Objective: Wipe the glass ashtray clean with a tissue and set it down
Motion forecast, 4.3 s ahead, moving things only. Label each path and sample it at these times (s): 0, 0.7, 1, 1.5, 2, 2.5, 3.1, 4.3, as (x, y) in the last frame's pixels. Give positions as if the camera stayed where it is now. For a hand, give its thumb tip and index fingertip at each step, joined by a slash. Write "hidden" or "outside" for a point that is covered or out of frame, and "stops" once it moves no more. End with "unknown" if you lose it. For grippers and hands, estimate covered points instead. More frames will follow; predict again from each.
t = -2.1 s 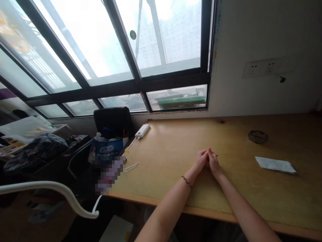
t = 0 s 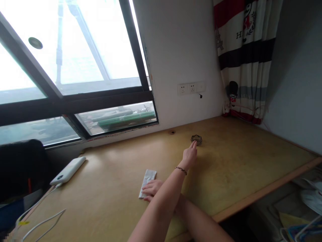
glass ashtray: (197, 140) (194, 142) (175, 142) (120, 163) stops
white tissue: hidden (150, 180) (147, 179) (151, 179) (151, 182) (145, 184) (109, 200) (109, 199)
left hand: (197, 150)/(197, 142) (195, 149)/(196, 145) (175, 149)/(175, 147) (120, 169)/(120, 168) (119, 171)/(119, 162) (149, 199)/(151, 186) (105, 214)/(113, 203) (159, 167)/(161, 170)

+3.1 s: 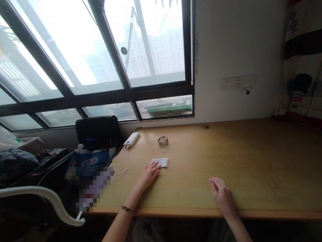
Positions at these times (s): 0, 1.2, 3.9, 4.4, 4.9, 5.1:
left hand: (158, 171)/(162, 166) (198, 151)/(199, 154) unknown
right hand: (212, 182)/(209, 179) (197, 147)/(192, 155) (195, 148)/(192, 160) stops

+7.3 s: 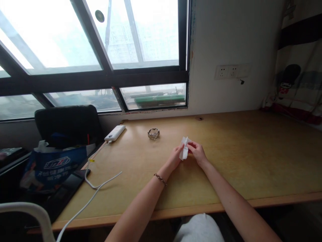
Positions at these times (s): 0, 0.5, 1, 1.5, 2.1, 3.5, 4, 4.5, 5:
glass ashtray: (154, 134) (154, 134) (154, 134) (155, 136) (187, 142) (185, 148) (183, 146) (186, 147) (182, 147)
white tissue: (184, 148) (187, 145) (191, 146) (186, 148) (192, 145) (189, 153) (189, 143) (188, 153) (187, 152)
left hand: (183, 144)/(187, 147) (183, 147)/(184, 145) (167, 141)/(168, 138) (157, 141)/(158, 138) (186, 151)/(187, 143) (188, 156)/(183, 141) (190, 156)/(182, 140) (187, 152)/(186, 142) (174, 141)/(184, 144)
right hand: (188, 145)/(187, 145) (196, 141)/(196, 143) (194, 143)/(194, 142) (190, 144)/(187, 143) (192, 140)/(189, 140) (187, 146)/(185, 148) (190, 143)/(190, 147) (186, 148)/(187, 151) (185, 147)/(185, 149)

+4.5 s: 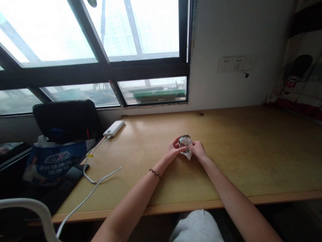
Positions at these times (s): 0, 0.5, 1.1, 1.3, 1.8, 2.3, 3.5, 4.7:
left hand: (186, 148)/(185, 138) (172, 136)/(183, 140) (188, 148)/(187, 141) (188, 148)/(184, 136) (180, 142)/(184, 145) (184, 143)/(186, 144) (177, 141)/(183, 148) (186, 149)/(187, 144)
right hand: (185, 144)/(186, 147) (184, 143)/(185, 145) (185, 143)/(185, 147) (184, 146)/(186, 150) (187, 142)/(187, 145) (183, 144)/(184, 151) (186, 141)/(187, 150) (190, 139)/(190, 145)

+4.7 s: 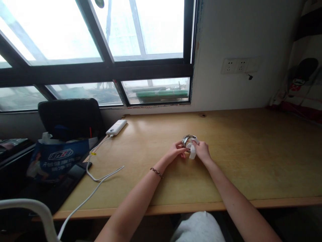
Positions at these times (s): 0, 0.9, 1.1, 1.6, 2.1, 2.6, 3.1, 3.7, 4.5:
glass ashtray: (189, 143) (189, 142) (190, 144) (187, 140) (196, 141) (183, 142) (191, 142) (195, 145) (185, 142)
white tissue: (193, 148) (194, 145) (194, 138) (190, 143) (197, 137) (183, 138) stops
left hand: (189, 149)/(190, 144) (190, 148)/(187, 143) (190, 148)/(188, 143) (190, 148)/(185, 141) (194, 149)/(191, 146) (182, 144)/(181, 144) (185, 147)/(185, 139) (177, 138)/(178, 137) (182, 140)/(186, 137)
right hand: (193, 140)/(193, 146) (193, 140)/(193, 144) (195, 140)/(196, 141) (187, 143)/(184, 141) (194, 140)/(194, 138) (185, 146)/(185, 146) (195, 141)/(191, 138) (199, 141)/(198, 144) (188, 144)/(189, 136)

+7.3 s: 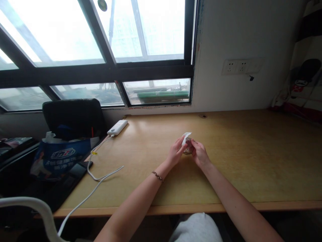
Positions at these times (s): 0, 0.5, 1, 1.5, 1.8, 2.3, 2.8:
left hand: (186, 145)/(187, 136) (188, 147)/(188, 137) (192, 155)/(190, 137) (182, 141)/(184, 139) (177, 139)/(185, 139) (184, 142)/(189, 143) (184, 141)/(186, 138)
right hand: (192, 140)/(189, 140) (196, 138)/(192, 139) (198, 141)/(195, 138) (185, 151)/(181, 145) (185, 147)/(182, 144) (191, 141)/(188, 142) (188, 142)/(183, 141)

